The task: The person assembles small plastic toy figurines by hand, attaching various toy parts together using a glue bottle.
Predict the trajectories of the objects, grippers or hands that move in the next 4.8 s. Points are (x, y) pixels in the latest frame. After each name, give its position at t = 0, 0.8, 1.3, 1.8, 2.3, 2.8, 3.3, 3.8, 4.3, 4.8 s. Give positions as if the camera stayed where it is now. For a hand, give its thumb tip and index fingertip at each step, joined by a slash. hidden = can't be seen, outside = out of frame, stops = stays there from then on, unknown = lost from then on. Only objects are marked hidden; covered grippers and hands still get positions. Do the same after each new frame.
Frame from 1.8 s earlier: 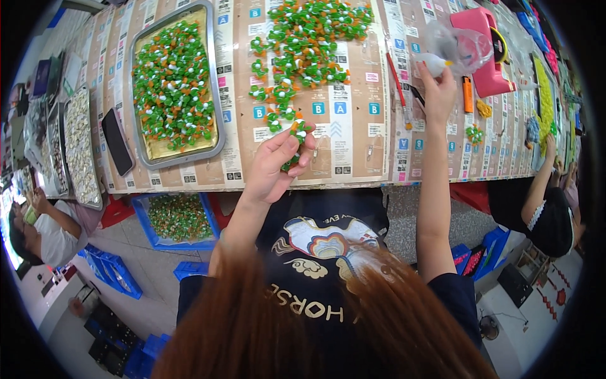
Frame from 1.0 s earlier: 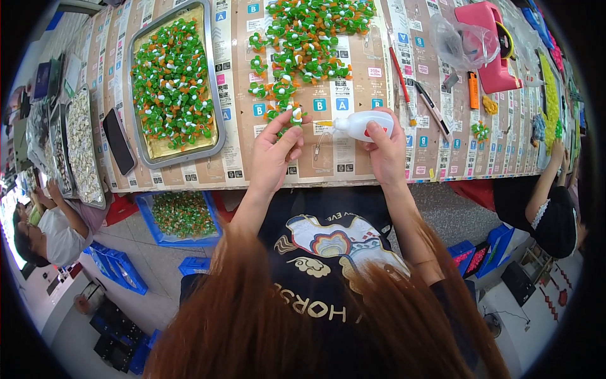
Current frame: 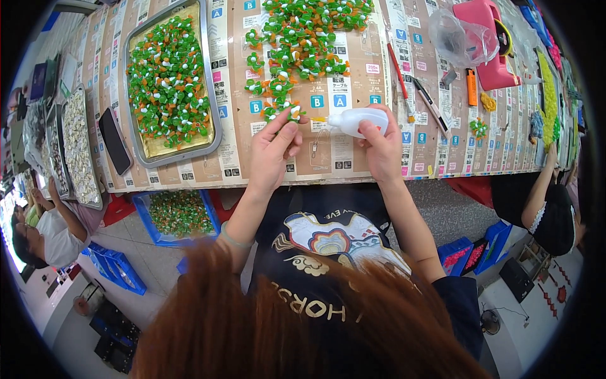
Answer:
white glue bottle with yellow nozzle: (358, 122) (418, 92) (425, 57) stops
green and orange toy figurine: (295, 114) (293, 115) (282, 127) (298, 140) (306, 152) (312, 152) (312, 141) (306, 144) (305, 149) (305, 153)
bunch of green toy figurines: hidden (286, 148) (269, 166) (279, 178) (281, 186) (284, 184) (271, 162) (260, 164) (265, 163) (271, 168)
left hand: (293, 126)/(296, 109) (285, 120)/(296, 109) (266, 133)/(290, 121) (282, 146)/(307, 141) (290, 156)/(312, 155) (296, 156)/(319, 152) (303, 157)/(297, 142) (294, 156)/(286, 137) (297, 166)/(300, 135) (298, 167)/(304, 144)
right hand: (363, 121)/(366, 110) (418, 98)/(425, 82) (435, 69)/(461, 66) (320, 131)/(304, 117) (319, 141)/(305, 127) (324, 144)/(313, 135) (328, 134)/(319, 123) (328, 145)/(321, 134) (327, 150)/(319, 138) (324, 149)/(316, 139)

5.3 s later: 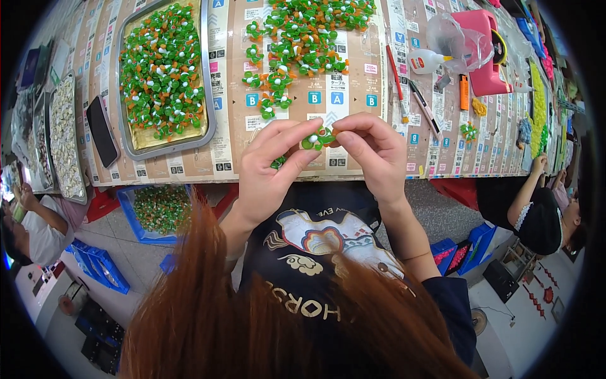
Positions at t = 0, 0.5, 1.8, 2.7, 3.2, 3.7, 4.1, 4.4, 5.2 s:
green and orange toy figurine: (319, 139) (307, 138) (307, 148) (321, 131) (323, 142) (330, 154) (329, 151) (332, 140) (341, 161)
bunch of green toy figurines: (278, 162) (276, 139) (280, 159) hidden hidden hidden hidden hidden hidden
left hand: (314, 155)/(315, 121) (292, 140)/(299, 116) (285, 138)/(300, 126) (156, 69)/(133, 60) (310, 155)/(308, 135) (311, 160)/(319, 140) (317, 160)/(319, 140) (331, 151)/(323, 138) (332, 159)/(343, 165)
right hand: (344, 138)/(336, 128) (327, 147)/(329, 139) (322, 155)/(315, 136) (348, 123)/(339, 131) (351, 132)/(334, 138) (338, 125)/(330, 163) (330, 128)/(340, 165) (342, 117)/(344, 152) (345, 156)/(355, 156)

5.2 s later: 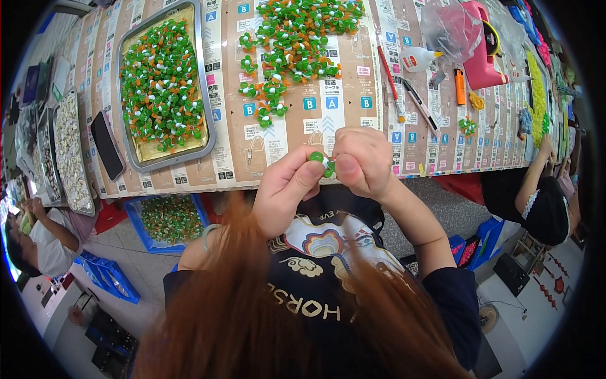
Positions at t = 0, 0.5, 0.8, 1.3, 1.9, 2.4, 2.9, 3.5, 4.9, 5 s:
green and orange toy figurine: (325, 165) (331, 167) (335, 166) (332, 171) (338, 154) (339, 168) (341, 150) (347, 150) (326, 244) (326, 247)
left hand: (316, 164)/(328, 169) (334, 188)/(326, 162) (328, 172)/(320, 158) (341, 184)/(329, 179) (330, 167)/(341, 174) (354, 180)/(330, 164) (340, 156)/(334, 158) (348, 175)/(339, 159) (345, 244)/(335, 235) (345, 252)/(334, 242)
right hand: (327, 161)/(339, 159) (333, 169)/(345, 158) (334, 138)/(330, 155) (333, 151)/(335, 167) (344, 141)/(344, 155) (344, 148)/(343, 165) (349, 135)/(349, 142) (341, 140)/(353, 158) (347, 220)/(357, 243) (344, 230)/(362, 246)

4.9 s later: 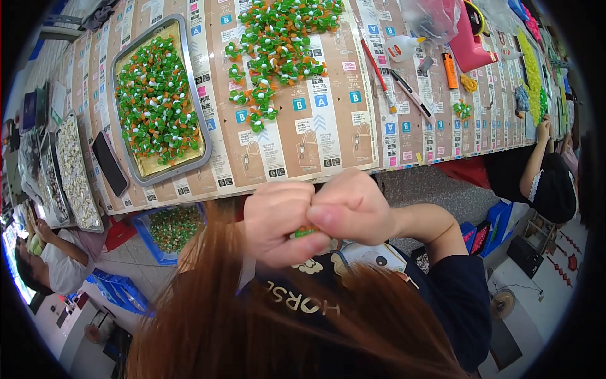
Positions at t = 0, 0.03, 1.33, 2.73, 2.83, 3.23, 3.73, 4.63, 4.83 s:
green and orange toy figurine: (304, 232) (305, 235) (321, 144) (329, 119) (332, 118) (340, 125) (355, 115) (347, 135) (339, 142)
small green and white toy part: hidden hidden hidden (278, 139) (274, 139) (284, 141) (297, 118) stops
left hand: (323, 232)/(314, 223) (324, 240)/(314, 231) (322, 175)/(306, 136) (261, 141)/(286, 148) (269, 139)/(283, 137) (292, 150)/(294, 133) (308, 123)/(302, 109) (343, 146)/(341, 132) (336, 150)/(332, 142)
right hand: (316, 205)/(335, 229) (316, 216)/(343, 233) (319, 113)/(326, 160) (345, 81)/(328, 135) (355, 84)/(333, 139) (365, 103)/(331, 140) (366, 116)/(350, 105) (403, 115)/(406, 101) (427, 94)/(439, 84)

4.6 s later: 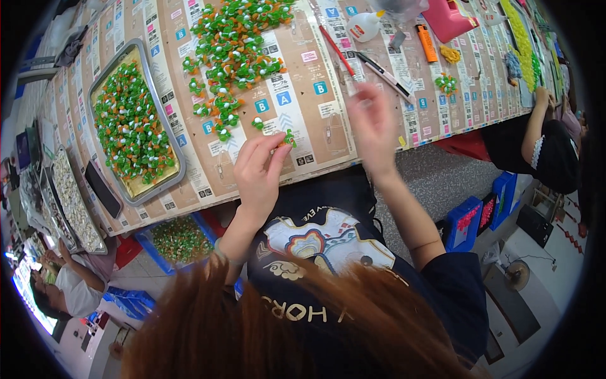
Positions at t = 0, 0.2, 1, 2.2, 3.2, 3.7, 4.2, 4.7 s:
craft knife with black tip: (384, 76) (376, 68) (312, 155) (305, 152) (310, 161) (312, 165) (316, 165) (315, 156)
green and orange toy figurine: (289, 138) (288, 146) (296, 136) (294, 127) (304, 137) (308, 142) (301, 141) (297, 168)
left hand: (287, 151)/(281, 137) (286, 154)/(280, 147) (297, 146)/(292, 139) (294, 137)/(290, 129) (302, 145)/(300, 142) (308, 150)/(306, 147) (299, 151)/(295, 146) (278, 162)/(291, 163)
right hand: (352, 105)/(356, 87) (388, 73)/(400, 58) (327, 161)/(318, 135) (325, 164)/(309, 131) (332, 176)/(320, 143) (336, 181)/(327, 149) (336, 183)/(329, 155) (313, 168)/(311, 155)

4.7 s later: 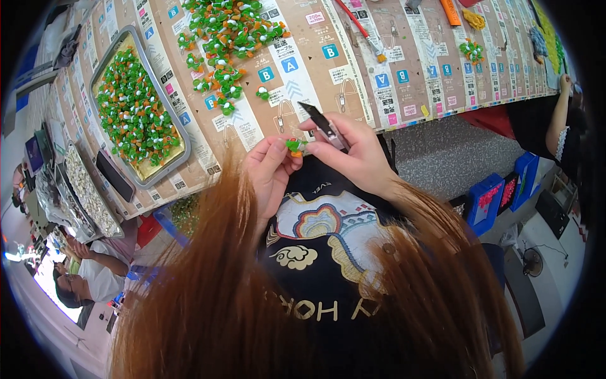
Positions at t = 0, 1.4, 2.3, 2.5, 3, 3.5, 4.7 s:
craft knife with black tip: (325, 128) (312, 126) (310, 132) (310, 132) (309, 130) (310, 130) (322, 115)
green and orange toy figurine: (295, 147) (290, 120) (289, 123) (289, 123) (290, 122) (291, 122) (274, 126)
left hand: (273, 140)/(289, 141) (284, 130)/(284, 121) unknown
right hand: (314, 147)/(312, 131) (327, 144)/(315, 121) (325, 153)/(311, 125) (326, 152)/(309, 124) (328, 151)/(309, 125) (324, 152)/(308, 124) (332, 138)/(326, 105)

